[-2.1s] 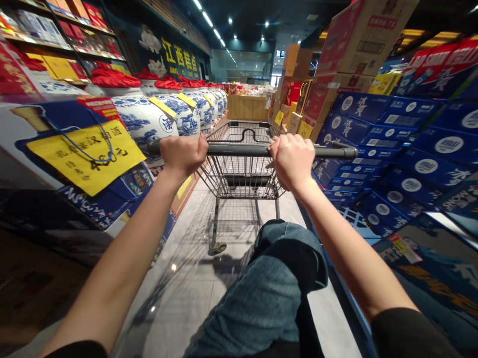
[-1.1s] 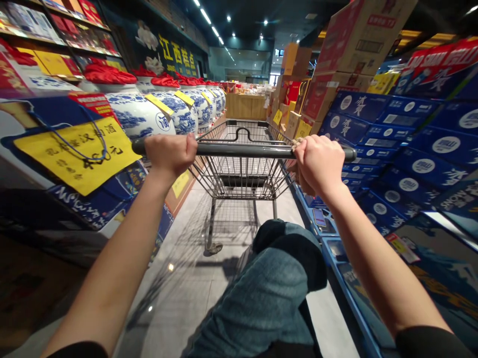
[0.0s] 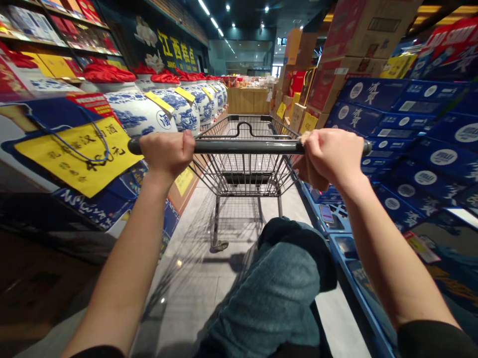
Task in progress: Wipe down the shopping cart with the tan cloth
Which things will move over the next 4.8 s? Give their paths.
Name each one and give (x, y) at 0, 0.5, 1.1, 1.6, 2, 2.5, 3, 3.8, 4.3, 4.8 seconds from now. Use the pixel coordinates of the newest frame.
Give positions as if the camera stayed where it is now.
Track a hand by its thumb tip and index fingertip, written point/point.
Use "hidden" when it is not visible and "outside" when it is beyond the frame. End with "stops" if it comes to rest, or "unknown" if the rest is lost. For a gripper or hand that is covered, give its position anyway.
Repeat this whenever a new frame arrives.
tan cloth: (307, 166) (271, 166) (294, 162) (282, 157) (274, 155) (299, 151) (288, 154) (360, 131) (289, 154) (293, 152)
left hand: (189, 137)/(190, 149) (228, 137)/(228, 150) (238, 131)/(235, 144) (247, 127)/(244, 139) (245, 126)/(242, 137) stops
right hand: (308, 134)/(306, 150) (270, 139)/(271, 148) (297, 127)/(295, 143) (284, 127)/(282, 137) (274, 129)/(275, 135) (308, 130)/(305, 136) (292, 131)/(291, 138) (403, 106)/(383, 119) (292, 129)/(289, 140) (298, 127)/(295, 139)

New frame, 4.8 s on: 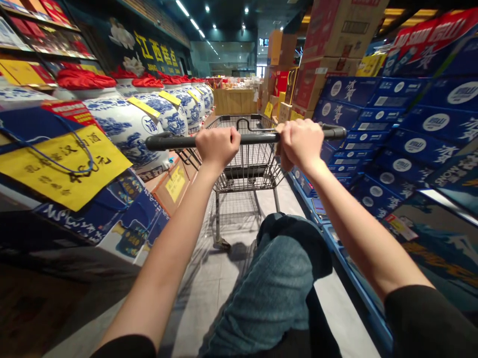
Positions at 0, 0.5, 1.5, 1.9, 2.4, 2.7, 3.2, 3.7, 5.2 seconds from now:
tan cloth: (283, 149) (300, 152) (241, 152) (287, 155) (177, 152) (205, 153) (200, 155) (229, 153) (229, 150)
left hand: (234, 129)/(233, 139) (230, 128)/(230, 140) (240, 138)/(241, 134) (293, 132)/(283, 136) (166, 137)/(172, 138) (197, 144)/(196, 136) (200, 148)/(194, 135) (225, 140)/(223, 132) (222, 139)/(221, 132)
right hand: (286, 125)/(284, 136) (301, 124)/(296, 135) (298, 120)/(303, 135) (297, 120)/(302, 133) (292, 118)/(295, 130) (296, 117)/(300, 129) (298, 118)/(302, 132) (292, 120)/(296, 132) (267, 121)/(273, 133)

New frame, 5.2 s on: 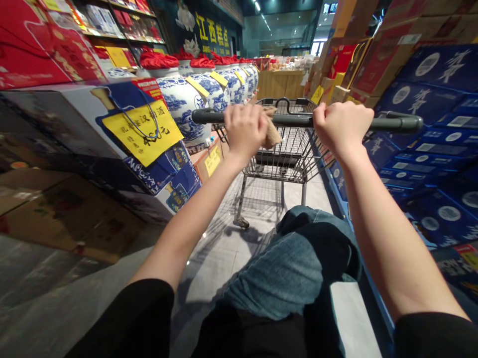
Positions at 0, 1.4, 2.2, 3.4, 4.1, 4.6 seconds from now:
tan cloth: (268, 129) (272, 131) (229, 121) (221, 122) (232, 120) (222, 122)
left hand: (264, 116)/(263, 110) (269, 133)/(276, 110) (223, 120)/(226, 109) (225, 118)/(225, 109) (228, 122)/(230, 113) (219, 122)/(221, 110)

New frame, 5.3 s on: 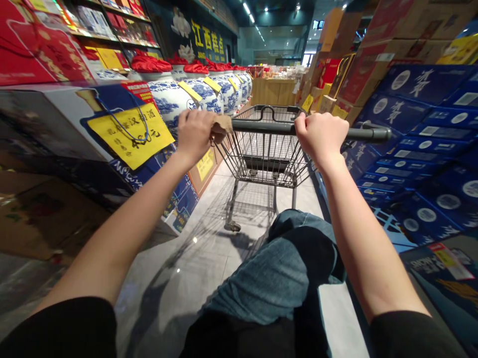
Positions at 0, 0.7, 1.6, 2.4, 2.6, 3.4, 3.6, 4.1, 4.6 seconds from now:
tan cloth: (222, 128) (221, 129) (242, 129) (280, 129) (268, 132) (265, 132) (283, 133) (279, 133) (323, 132)
left hand: (214, 129)/(220, 118) (214, 130)/(220, 122) (236, 132)/(243, 121) (274, 133)/(286, 105) (260, 139)/(266, 116) (255, 130)/(260, 126) (253, 133)/(260, 124) (260, 132)/(263, 122) (254, 131)/(259, 122)
right hand: (299, 111)/(306, 124) (301, 110)/(307, 126) (303, 114)/(307, 128) (286, 136)/(279, 106) (278, 138)/(277, 123) (270, 130)/(275, 129) (282, 132)/(292, 132) (284, 131)/(293, 130) (320, 131)/(325, 129)

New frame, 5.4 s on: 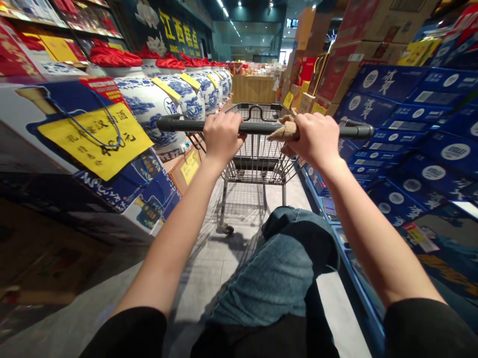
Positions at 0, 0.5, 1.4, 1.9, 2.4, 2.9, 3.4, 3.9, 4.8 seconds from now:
tan cloth: (287, 132) (280, 131) (316, 131) (317, 131) (295, 129) (277, 126) (285, 128) (306, 130) (300, 129)
right hand: (292, 135)/(294, 128) (288, 133)/(289, 124) (316, 131)/(317, 127) (319, 133)/(315, 127) (300, 133)/(298, 126) (288, 130)/(285, 126) (296, 130)/(295, 124) (311, 132)/(309, 124) (306, 130)/(303, 126)

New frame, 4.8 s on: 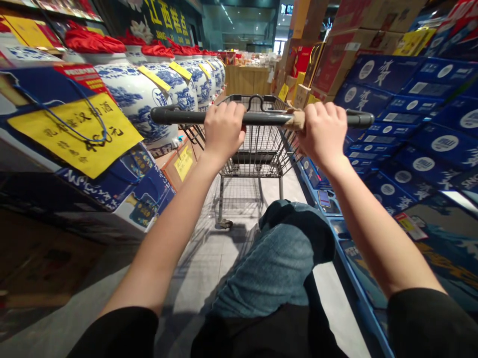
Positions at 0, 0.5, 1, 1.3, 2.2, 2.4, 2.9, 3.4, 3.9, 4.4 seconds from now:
tan cloth: (297, 121) (270, 119) (286, 125) (269, 126) (224, 120) (245, 123) (258, 120) (257, 132) (260, 125) (265, 148)
metal wire shopping cart: (253, 140) (258, 139) (257, 138) (260, 139) (259, 140) (260, 138) (267, 138) (280, 141) stops
left hand: (242, 131)/(248, 115) (257, 136)/(256, 101) (274, 128)/(281, 110) (267, 128)/(271, 111) (234, 127)/(228, 110) (254, 126)/(248, 111) (262, 124)/(264, 118) (257, 142)/(266, 123) (252, 112)/(268, 102) (268, 124)/(271, 129)
right hand: (303, 122)/(300, 118) (273, 125)/(269, 107) (293, 120)/(290, 115) (285, 130)/(288, 112) (303, 126)/(294, 117) (305, 124)/(303, 109) (303, 110)/(291, 118) (334, 109)/(318, 123) (291, 107)/(289, 127) (296, 109)/(293, 129)

